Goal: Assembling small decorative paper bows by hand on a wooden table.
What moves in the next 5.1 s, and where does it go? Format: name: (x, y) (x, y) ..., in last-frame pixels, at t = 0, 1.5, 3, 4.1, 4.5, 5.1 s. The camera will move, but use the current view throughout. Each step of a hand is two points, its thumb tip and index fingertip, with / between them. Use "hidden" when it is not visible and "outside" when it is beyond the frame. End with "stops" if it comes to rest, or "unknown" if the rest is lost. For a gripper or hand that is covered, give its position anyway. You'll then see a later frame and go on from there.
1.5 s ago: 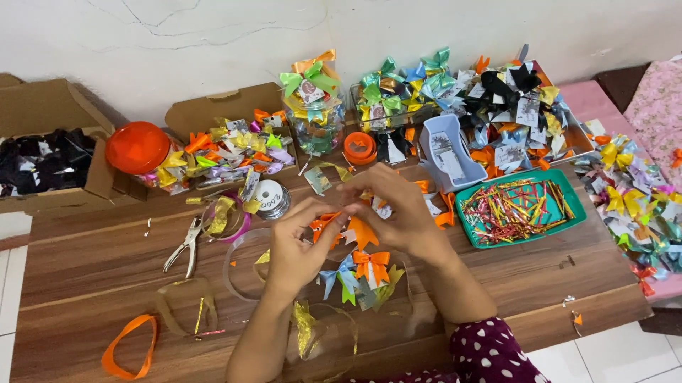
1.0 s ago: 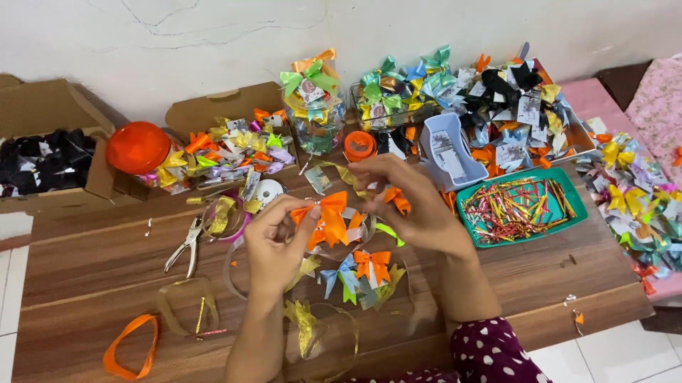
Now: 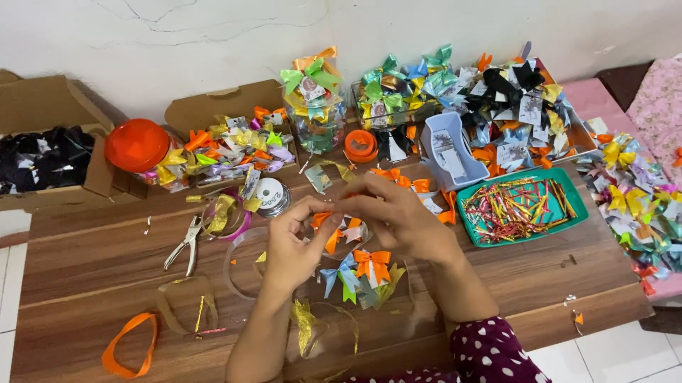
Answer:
left hand: (340, 215)/(339, 212) (323, 207)/(328, 208) (320, 206)/(324, 205) (321, 205)/(323, 201) (321, 208)/(322, 201) (315, 207)/(317, 199)
right hand: (349, 208)/(336, 214) (331, 208)/(337, 218) (421, 130)/(411, 121) (452, 155)/(460, 150) (459, 150)/(459, 147) (462, 144)/(461, 141)

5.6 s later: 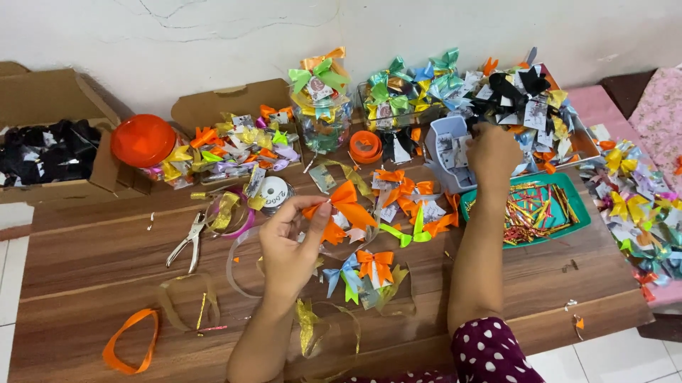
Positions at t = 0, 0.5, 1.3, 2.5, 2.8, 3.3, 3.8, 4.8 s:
orange ribbon bow: (336, 206) (334, 200) (333, 208) (332, 210) (331, 209) (326, 196) (323, 208) (326, 204)
small printed paper tag: hidden hidden (347, 238) (358, 247) (368, 244) (369, 185) (351, 200) (339, 222)
left hand: (326, 206)/(326, 200) (324, 199)/(323, 194) (324, 199)/(326, 203) (321, 204)/(323, 205) (320, 202)/(322, 205) (315, 195)/(315, 193) (326, 203)/(325, 199) (320, 202)/(320, 199)
right hand: (471, 145)/(474, 132) (365, 184)/(355, 184) (327, 207)/(342, 217) (327, 216)/(329, 213) (333, 216)/(323, 213) (377, 190)/(375, 171) (351, 208)/(354, 189) (349, 219)/(355, 206)

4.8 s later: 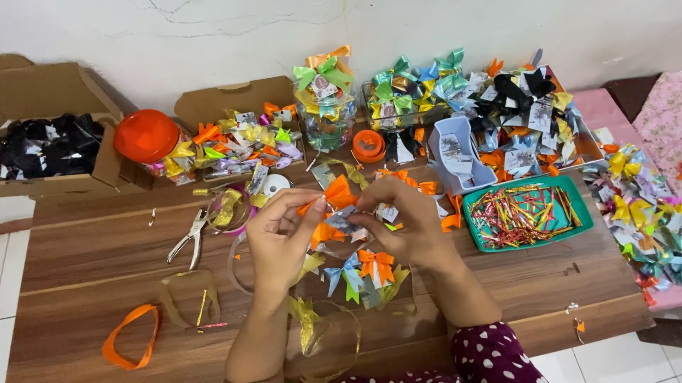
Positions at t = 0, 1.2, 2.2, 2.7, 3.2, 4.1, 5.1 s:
orange ribbon bow: (330, 202) (343, 203) (352, 208) (359, 213) (357, 211) (343, 216) (350, 202)
small printed paper tag: (343, 220) (354, 217) (362, 226) (365, 227) (368, 226) (362, 226) (362, 213)
left hand: (324, 200)/(325, 197) (339, 214)/(343, 203) (353, 218)/(355, 210) (357, 222)/(358, 213) (357, 217)/(359, 211) (346, 214)/(348, 210) (344, 209)/(340, 200)
right hand: (353, 217)/(360, 205) (360, 204)/(361, 189) (367, 202)/(349, 210) (358, 205)/(356, 204) (356, 205)/(355, 184) (364, 199)/(354, 206) (365, 202)/(365, 164)

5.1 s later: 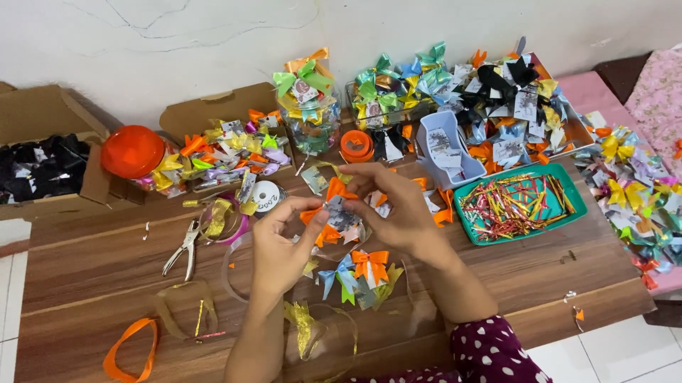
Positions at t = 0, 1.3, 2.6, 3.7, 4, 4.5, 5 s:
orange ribbon bow: (328, 205) (447, 88) (512, 67) stops
small printed paper tag: (342, 216) (448, 101) (513, 79) stops
orange ribbon bow: (327, 235) (327, 235) (327, 235) (327, 235) (322, 231) (333, 211) (321, 211)
left hand: (324, 213)/(321, 204) (294, 201)/(290, 181) (289, 204)/(289, 189) (284, 206)/(286, 192) (282, 208)/(285, 192) (339, 232)/(310, 183) (317, 210)/(315, 204)
right hand: (345, 204)/(341, 167) (461, 110)/(492, 97) (477, 110)/(475, 104) (327, 235)/(313, 224) (324, 210)/(321, 209) (350, 183)/(350, 170) (358, 217)/(340, 219)

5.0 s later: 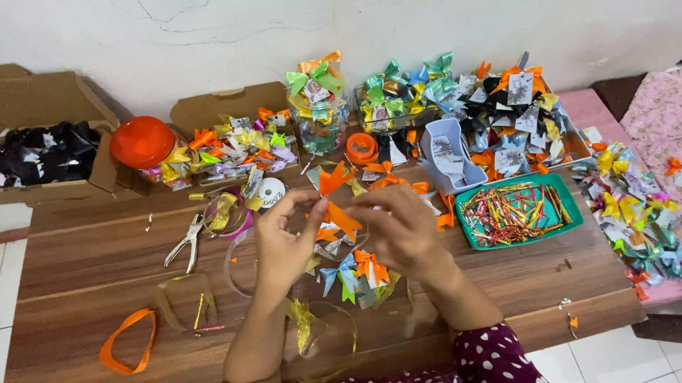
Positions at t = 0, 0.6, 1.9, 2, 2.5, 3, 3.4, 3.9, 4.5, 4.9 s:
orange ribbon bow: (337, 200) (339, 196) (358, 232) (361, 232) (369, 242) (373, 251) (364, 248) (363, 235) (370, 250) (372, 250)
left hand: (328, 203)/(325, 197) (330, 221)/(331, 205) (352, 241)/(353, 235) (350, 247)/(356, 244) (366, 258)/(364, 249) (362, 269)/(360, 273) (361, 264)/(346, 273) (357, 248)/(355, 231) (362, 261)/(361, 245) (364, 255)/(362, 241)
right hand: (368, 211)/(351, 211) (347, 218)/(336, 204) (364, 240)/(359, 232) (370, 241)/(366, 241) (375, 251)/(373, 244) (377, 267)/(380, 255) (370, 247)/(366, 243) (365, 238)/(365, 227) (375, 249)/(371, 247) (374, 246)/(366, 254)

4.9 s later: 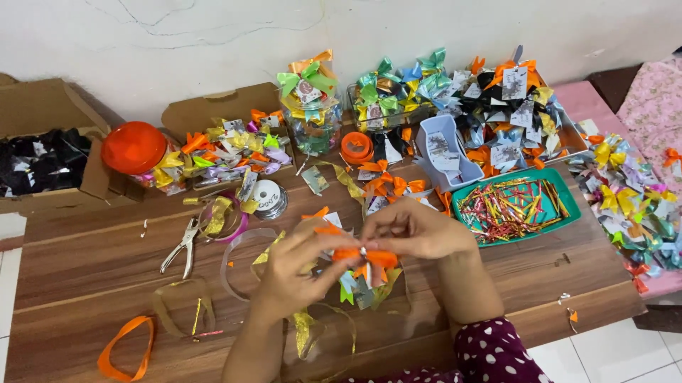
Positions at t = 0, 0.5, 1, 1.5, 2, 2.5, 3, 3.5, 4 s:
orange ribbon bow: (363, 256) (341, 233) (332, 226) (343, 235) (339, 231) (339, 230) (336, 233) (354, 235) (335, 214)
left hand: (357, 259)/(355, 245) (340, 233)/(336, 228) (335, 222)/(335, 225) (348, 231)/(350, 228) (349, 229)/(348, 227) (349, 229)/(348, 228) (350, 232)/(350, 227) (351, 236)/(351, 235) (324, 218)/(322, 219)
right hand: (368, 251)/(359, 258) (358, 224)/(353, 215) (346, 224)/(342, 224) (358, 221)/(350, 217) (363, 220)/(350, 224) (353, 223)/(351, 222) (358, 226)/(350, 228) (351, 247)/(349, 227) (347, 227)/(351, 210)

